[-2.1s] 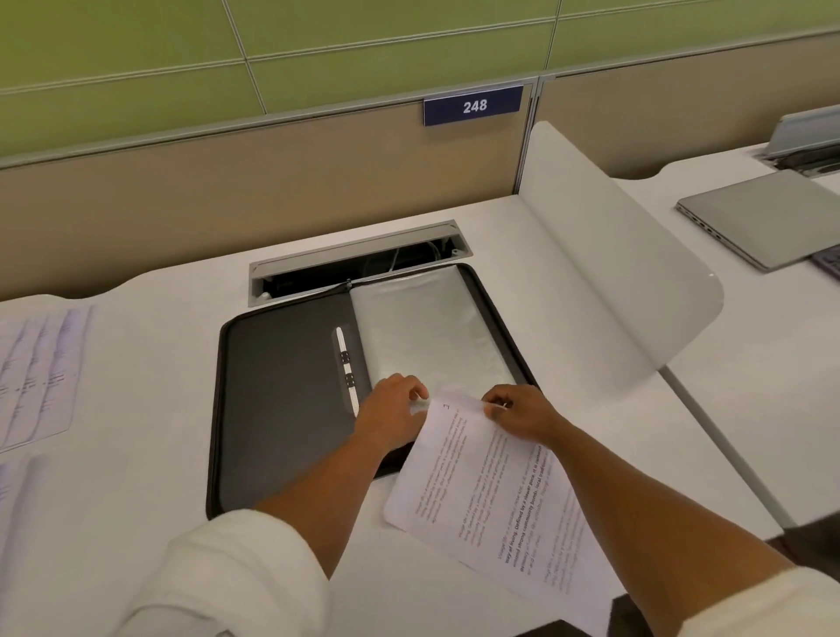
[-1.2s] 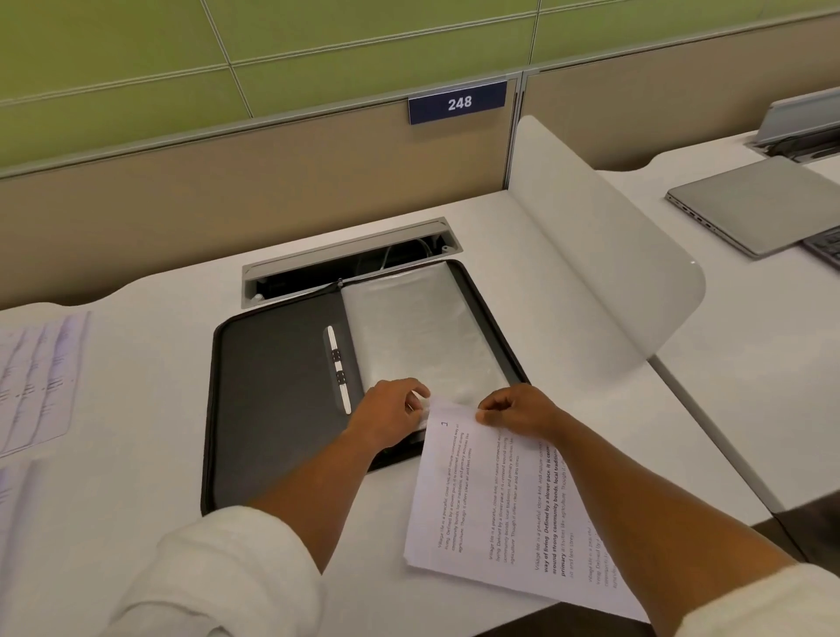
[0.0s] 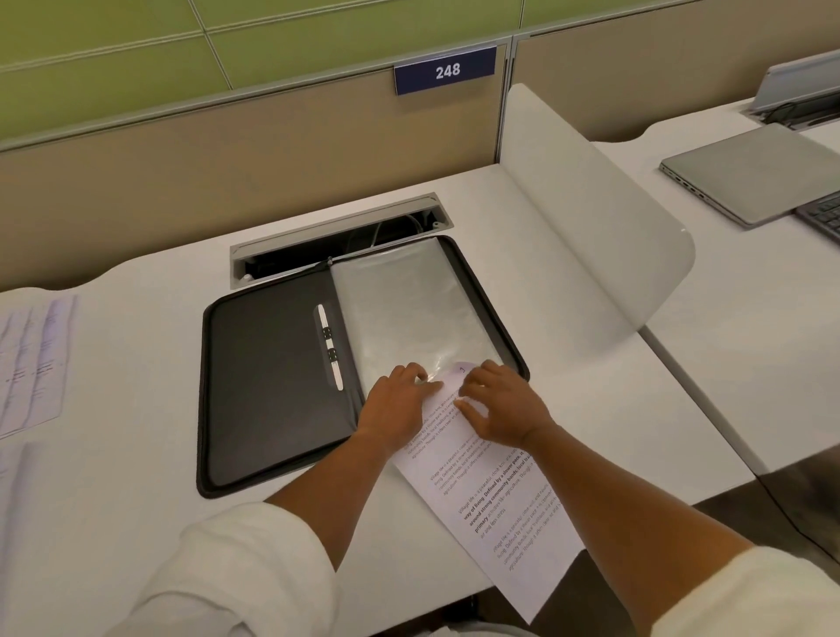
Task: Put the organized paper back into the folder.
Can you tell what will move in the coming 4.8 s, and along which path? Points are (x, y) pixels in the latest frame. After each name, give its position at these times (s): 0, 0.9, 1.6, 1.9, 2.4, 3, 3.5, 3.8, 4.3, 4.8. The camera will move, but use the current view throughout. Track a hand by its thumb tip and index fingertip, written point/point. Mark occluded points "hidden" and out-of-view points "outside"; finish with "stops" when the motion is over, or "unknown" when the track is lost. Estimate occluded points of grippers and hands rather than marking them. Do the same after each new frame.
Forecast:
printed paper sheet: (488, 486) (475, 475) (446, 448) (445, 447) (435, 426) (438, 413) (427, 376) (418, 357) (415, 345) (407, 326)
left hand: (420, 392)/(442, 374) (383, 400)/(380, 385) (373, 396)/(368, 386) (378, 395)/(376, 389) (383, 397)/(380, 396) stops
right hand: (458, 403)/(461, 394) (414, 397)/(424, 357) (390, 401)/(402, 362) (381, 404)/(386, 364) (375, 379)/(376, 349) (399, 380)/(406, 379) (398, 374)/(403, 361) (390, 370)/(396, 349) (402, 375)/(411, 362) (402, 375)/(412, 360)

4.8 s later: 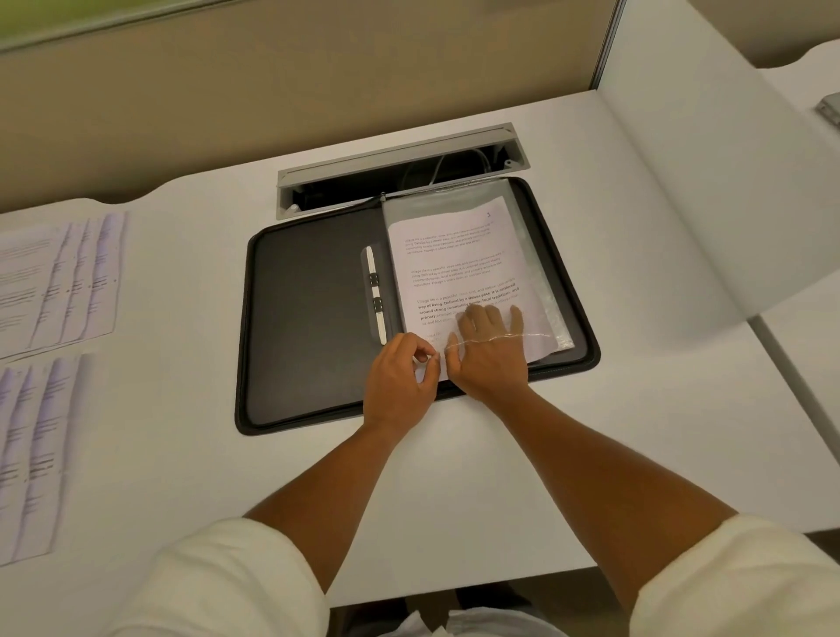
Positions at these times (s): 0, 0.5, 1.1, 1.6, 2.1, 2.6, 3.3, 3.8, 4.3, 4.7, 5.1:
printed paper sheet: (466, 284) (463, 265) (467, 266) (468, 265) (457, 268) (375, 247) (317, 294) (307, 278) stops
clear plastic sleeve: (470, 267) (471, 266) (469, 273) (468, 272) (460, 275) (376, 251) (320, 301) (306, 283) stops
left hand: (436, 356)/(426, 355) (441, 354)/(430, 351) (446, 350)/(443, 347) (443, 348)/(442, 347) (449, 315)/(443, 327) (373, 225)/(390, 262) (248, 348)/(242, 334) (113, 368)/(120, 344) (6, 345)/outside (20, 333)/outside (28, 322)/(15, 322)
right hand: (453, 337)/(465, 321) (450, 331)/(458, 296) (518, 343)/(530, 356) (551, 303)/(561, 310) (505, 279)/(505, 278) (380, 282)/(383, 288) (337, 329)/(327, 334) (194, 327)/(193, 333) (30, 330)/(56, 336) (28, 316)/(38, 313) (19, 314)/(41, 298)

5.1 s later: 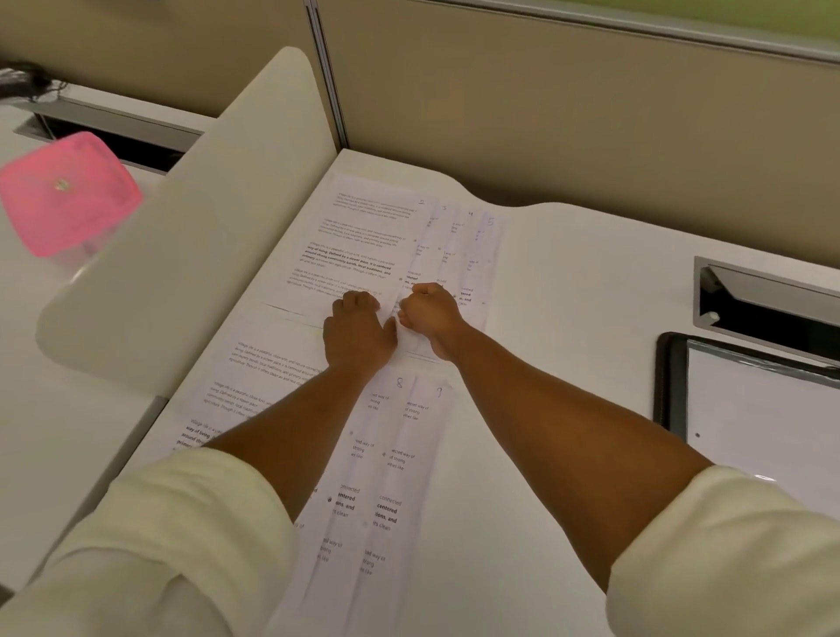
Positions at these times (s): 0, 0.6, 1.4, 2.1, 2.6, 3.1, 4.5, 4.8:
printed paper sheet: (352, 252) (422, 256) (606, 352) outside outside outside outside outside
left hand: (392, 313)/(373, 301) (462, 314)/(451, 303) (606, 356)/(547, 333) outside outside outside outside outside
right hand: (401, 308)/(408, 289) (437, 273)/(431, 273) (718, 429)/(708, 401) outside outside outside outside outside

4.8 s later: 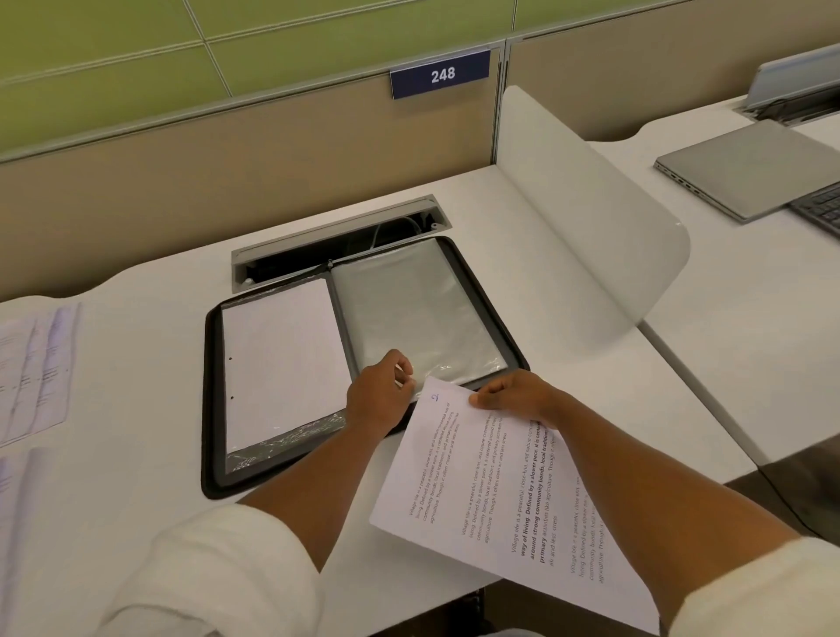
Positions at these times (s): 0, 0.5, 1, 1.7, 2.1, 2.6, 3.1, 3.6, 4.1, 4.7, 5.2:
printed paper sheet: (512, 499) (494, 474) (496, 467) (470, 448) (459, 437) (441, 424) (435, 406) (433, 395) (428, 383) (420, 350) (406, 322)
left hand: (410, 382)/(408, 378) (419, 389)/(435, 379) (413, 389)/(433, 375) (385, 402)/(388, 383) (386, 385)/(381, 375) (390, 387)/(379, 388) (391, 390)/(383, 389) (395, 388)/(386, 390) stops
right hand: (470, 401)/(472, 407) (490, 372)/(492, 384) (437, 423)/(434, 403) (412, 379)/(425, 345) (398, 403)/(396, 381) (382, 400)/(384, 361) (381, 389)/(380, 354) (385, 390)/(398, 363) (397, 370)/(410, 339) (407, 378)/(416, 359) (412, 382)/(422, 362)

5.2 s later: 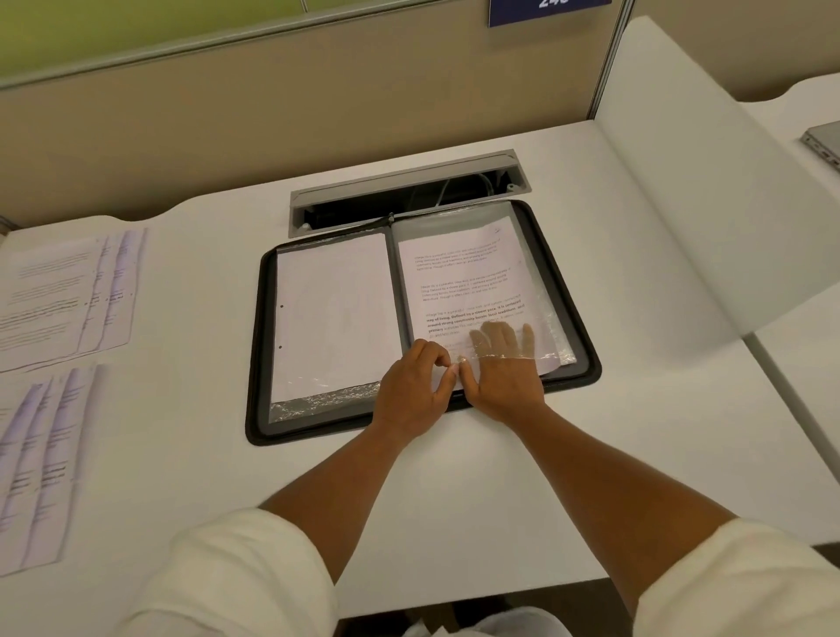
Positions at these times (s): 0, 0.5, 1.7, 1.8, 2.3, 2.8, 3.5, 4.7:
printed paper sheet: (470, 296) (472, 288) (470, 284) (468, 286) (393, 263) (337, 301) stops
clear plastic sleeve: (476, 286) (476, 288) (476, 290) (472, 290) (393, 269) (338, 309) (330, 302) (330, 302)
left hand: (453, 366)/(443, 365) (448, 371)/(441, 356) (447, 373)/(447, 371) (446, 381)/(453, 378) (374, 266)/(387, 287) (300, 346)/(295, 344) (100, 376)/(115, 363) (20, 348)/(23, 342)
right hand: (466, 363)/(478, 340) (471, 363)/(480, 324) (529, 314)/(536, 323) (531, 314)/(527, 318) (383, 296)/(386, 296) (341, 326)/(356, 329) (142, 352)/(151, 357) (51, 327)/(47, 330)

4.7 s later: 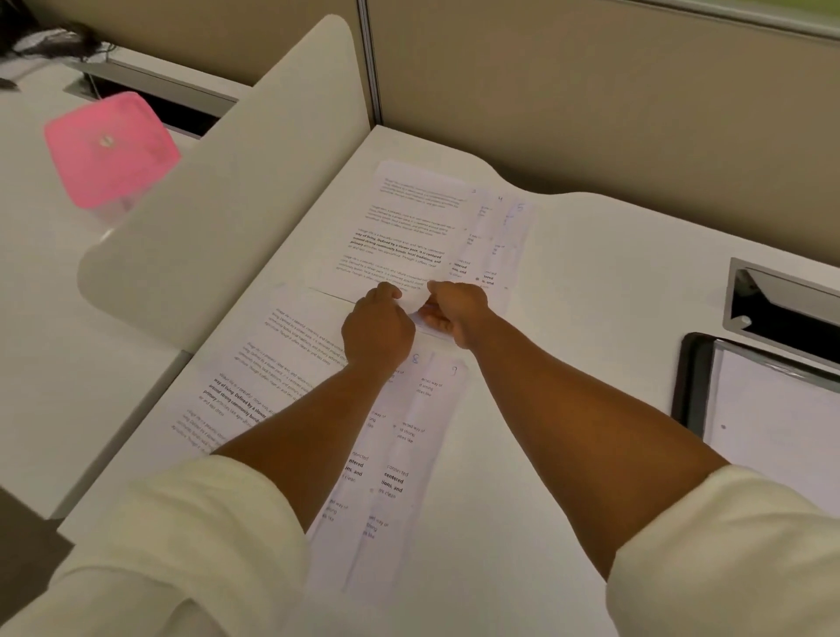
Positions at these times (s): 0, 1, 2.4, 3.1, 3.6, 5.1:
printed paper sheet: (398, 239) (575, 263) outside outside outside outside
left hand: (395, 301)/(393, 290) (505, 311)/(508, 314) outside outside outside outside
right hand: (429, 292)/(424, 293) (659, 356)/(641, 333) outside outside outside outside

